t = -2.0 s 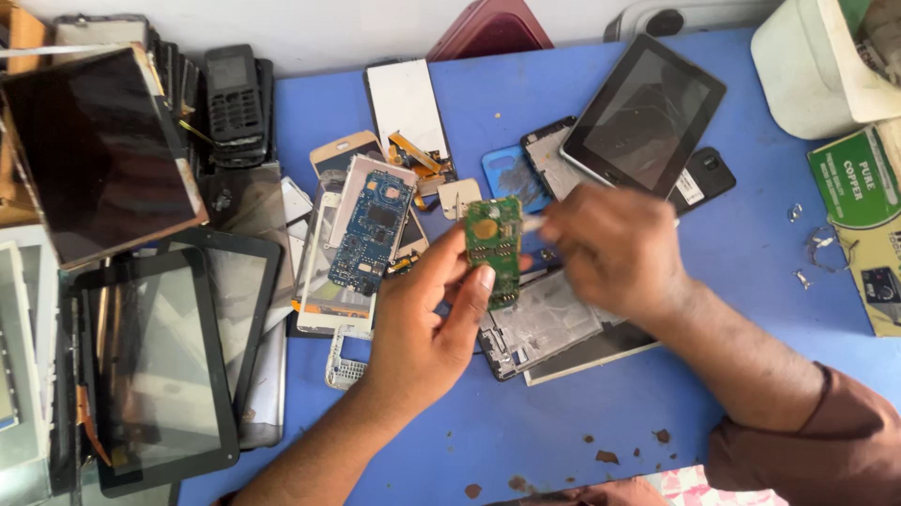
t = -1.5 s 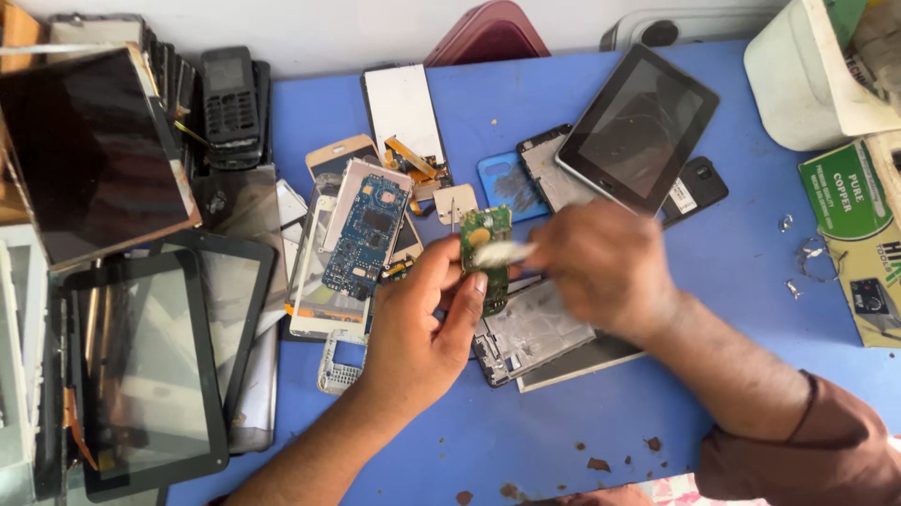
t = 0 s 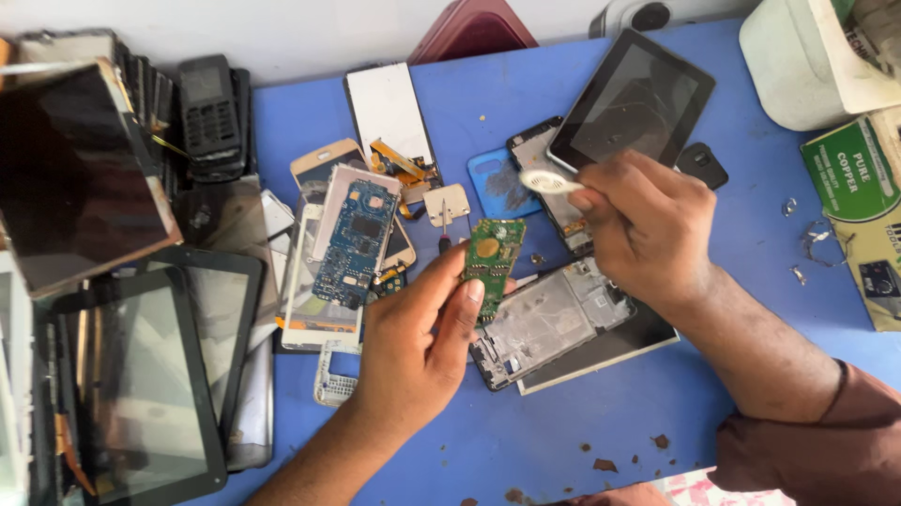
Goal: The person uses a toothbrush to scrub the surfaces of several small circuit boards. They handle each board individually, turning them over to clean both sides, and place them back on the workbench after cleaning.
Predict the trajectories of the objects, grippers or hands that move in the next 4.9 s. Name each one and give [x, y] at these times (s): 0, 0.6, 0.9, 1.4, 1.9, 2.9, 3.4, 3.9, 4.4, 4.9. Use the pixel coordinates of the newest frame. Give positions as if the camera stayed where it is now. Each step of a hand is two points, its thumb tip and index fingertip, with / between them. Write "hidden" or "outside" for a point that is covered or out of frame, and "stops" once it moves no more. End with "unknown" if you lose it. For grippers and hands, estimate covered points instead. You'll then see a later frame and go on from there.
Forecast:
small green circuit board: [490, 268] [479, 256] [483, 264] [481, 269] [471, 278] [463, 263] [468, 263] [463, 267] [472, 271] [474, 277]
white and green toothbrush: [570, 186] [541, 210] [526, 232] [567, 208] [536, 246] [495, 292] [535, 239] [507, 282] [537, 252] [522, 263]
left hand: [479, 287]/[480, 242] [471, 276]/[477, 244] [476, 281]/[479, 245] [470, 283]/[480, 254] [459, 287]/[480, 254] [437, 267]/[478, 254] [423, 264]/[485, 256] [404, 261]/[472, 263] [429, 271]/[484, 266] [441, 273]/[480, 265]
right hand: [582, 197]/[576, 203] [555, 214]/[561, 212] [554, 222]/[551, 225] [556, 207]/[569, 211] [538, 250]/[548, 251] [504, 275]/[525, 273] [522, 252]/[539, 244] [516, 273]/[539, 265] [522, 261]/[547, 260] [509, 269]/[536, 257]

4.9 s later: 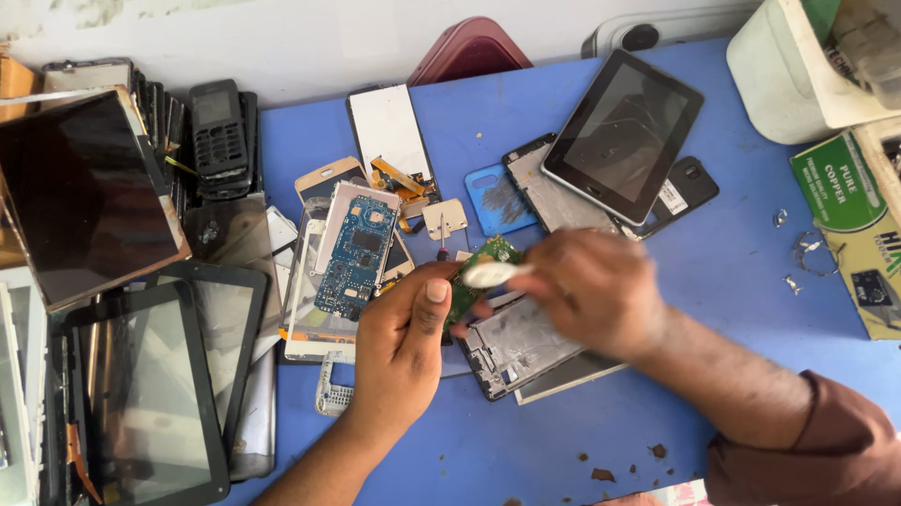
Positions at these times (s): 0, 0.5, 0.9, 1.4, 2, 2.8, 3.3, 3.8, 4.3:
small green circuit board: [472, 285] [477, 265] [478, 267] [484, 267] [466, 272] [452, 270] [454, 276] [443, 275] [452, 273]
white and green toothbrush: [518, 271] [514, 280] [516, 280] [545, 252] [515, 274] [523, 256] [517, 254] [488, 298] [478, 314]
left hand: [439, 281]/[478, 274] [455, 296]/[477, 250] [461, 298]/[483, 251] [472, 296]/[482, 237] [441, 286]/[478, 232] [405, 275]/[461, 229] [396, 285]/[467, 231] [348, 296]/[461, 226] [343, 315]/[465, 224]
right hand: [506, 278]/[531, 266] [513, 275]/[538, 264] [508, 278]/[537, 271] [524, 259]/[554, 256] [511, 276]/[532, 266] [525, 263]/[520, 247] [519, 258]/[523, 244] [495, 294]/[511, 285] [492, 307]/[505, 293]

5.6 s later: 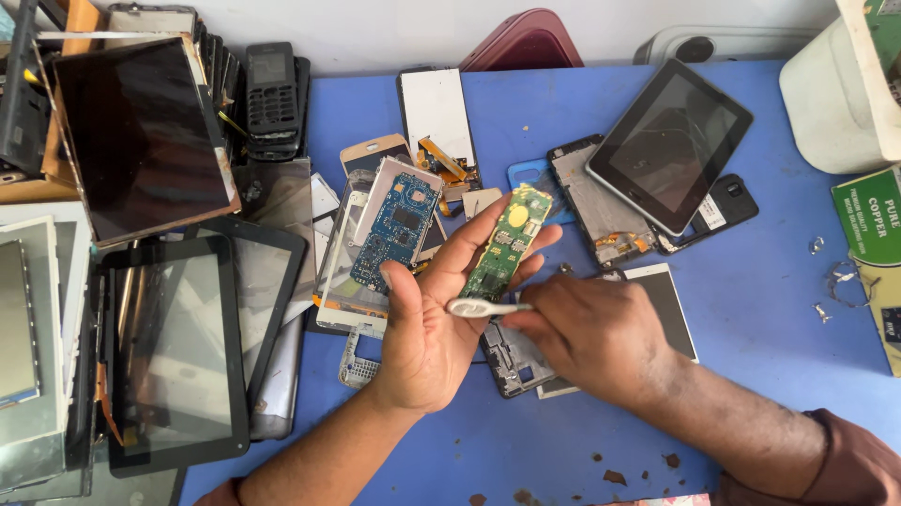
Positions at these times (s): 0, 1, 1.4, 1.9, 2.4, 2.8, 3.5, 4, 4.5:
small green circuit board: [505, 246] [494, 235] [480, 219] [471, 212] [464, 232] [457, 233] [463, 245] [469, 249] [447, 239]
white and green toothbrush: [507, 308] [496, 319] [510, 285] [509, 317] [499, 313] [514, 326] [503, 353] [499, 392] [532, 281]
left hand: [373, 271]/[512, 200] [385, 251]/[489, 193] [348, 252]/[474, 184] [336, 249]/[464, 185] [365, 251]/[480, 200] [348, 247]/[470, 189] [339, 272]/[470, 185] [353, 287]/[476, 187] [427, 232]/[487, 183]
right hand: [518, 314]/[542, 302] [505, 334]/[523, 310] [512, 308]/[537, 299] [507, 327]/[530, 295] [503, 333]/[525, 321] [521, 338]/[537, 317] [522, 362]/[542, 341] [520, 402]/[536, 381] [534, 295]/[554, 275]

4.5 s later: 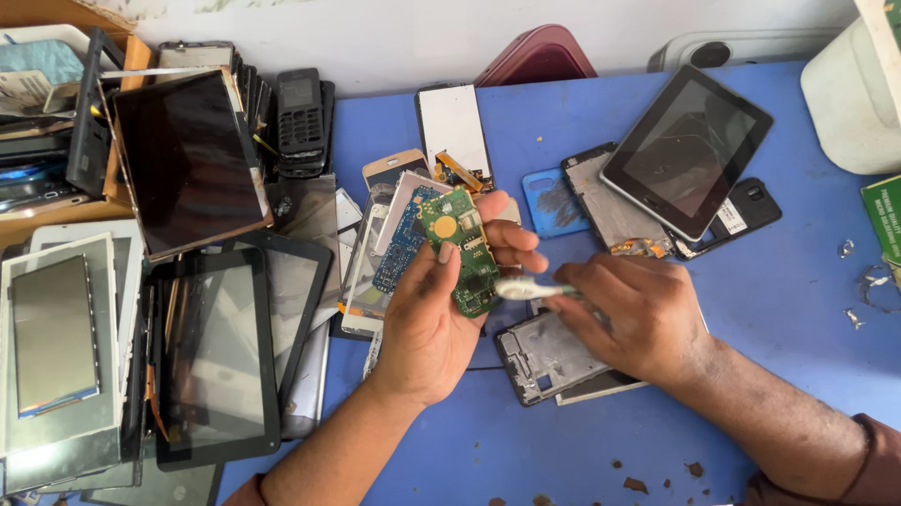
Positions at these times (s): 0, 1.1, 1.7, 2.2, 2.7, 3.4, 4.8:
small green circuit board: [463, 250] [467, 239] [483, 243] [493, 255] [508, 259] [510, 267] [528, 279]
white and green toothbrush: [549, 291] [546, 275] [565, 267] [561, 271] [578, 256] [572, 279] [593, 277]
left hand: [444, 244]/[502, 198] [449, 248]/[496, 183] [461, 250]/[505, 192] [370, 245]/[507, 231] [332, 284]/[508, 201] [333, 297]/[508, 243] [414, 310]/[544, 268]
right hand: [551, 305]/[570, 285] [543, 295]/[560, 277] [562, 279]/[573, 262] [559, 277]/[571, 257] [571, 269]/[582, 255] [575, 281]/[583, 257] [584, 287]/[606, 273]

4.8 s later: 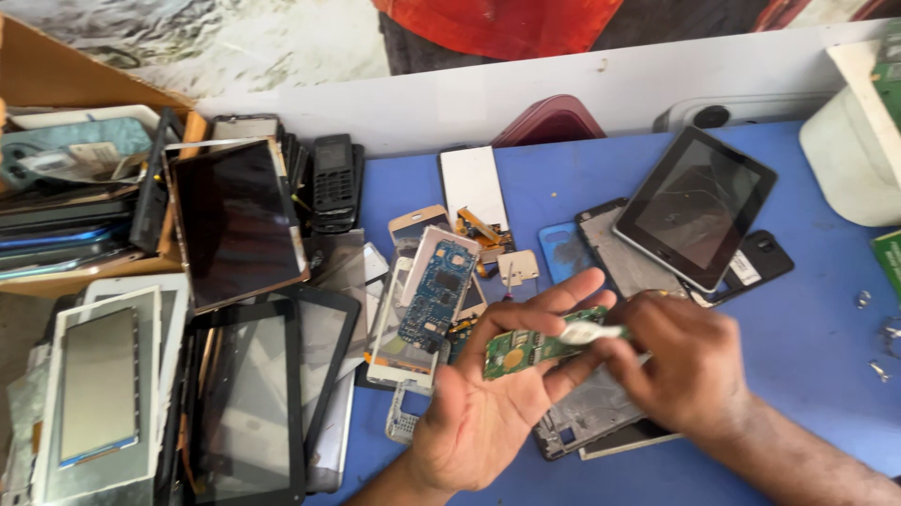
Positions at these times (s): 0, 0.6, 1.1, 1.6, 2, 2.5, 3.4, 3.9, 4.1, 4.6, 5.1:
small green circuit board: [542, 343] [546, 335] [540, 328] [523, 315] [523, 312] [520, 306] [547, 309] [550, 314] [553, 314] stops
white and green toothbrush: [608, 332] [597, 325] [555, 351] [578, 343] [567, 336] [588, 306] [573, 327] [581, 324] [583, 331] [557, 362] [556, 358]
left hand: [435, 373]/[558, 331] [485, 336]/[542, 321] [478, 327]/[536, 308] [462, 317]/[518, 284] [473, 318]/[523, 280] [463, 315]/[514, 276] [503, 329]/[540, 278] [545, 355]/[558, 287] [556, 359]/[566, 289] [551, 362]/[558, 284] [552, 355]/[541, 276]
right hand: [599, 341]/[621, 328] [583, 340]/[613, 332] [556, 369]/[595, 356] [588, 352]/[574, 330] [578, 345]/[576, 326] [591, 322]/[589, 309] [582, 337]/[588, 325] [587, 333]/[590, 319] [584, 342]/[587, 327] [572, 364]/[585, 359] [570, 358]/[579, 344]

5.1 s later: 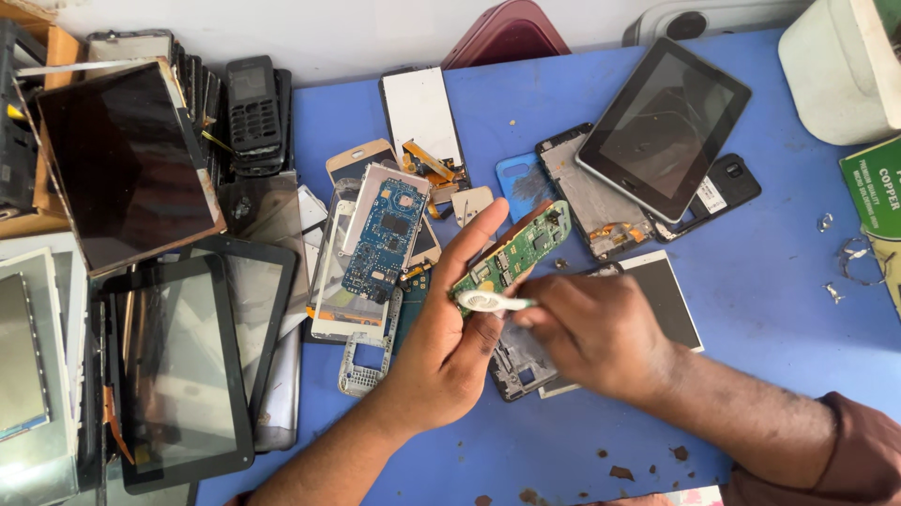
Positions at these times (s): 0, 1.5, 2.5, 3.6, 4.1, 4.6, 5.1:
small green circuit board: [510, 260] [494, 258] [487, 256] [487, 282] [429, 254] [488, 276] [470, 264]
white and green toothbrush: [511, 304] [516, 292] [539, 274] [535, 279] [549, 238] [530, 284] [562, 235]
left hand: [503, 301]/[490, 215] [470, 284]/[485, 223] [455, 280]/[485, 229] [479, 298]/[474, 277] [428, 282]/[420, 261] [480, 293]/[501, 234] [460, 283]/[480, 228]
right hand: [525, 303]/[535, 286] [523, 298]/[541, 301] [549, 274]/[563, 264] [535, 280]/[559, 268] [542, 259]/[562, 247] [531, 277]/[558, 260] [551, 247]/[585, 220]

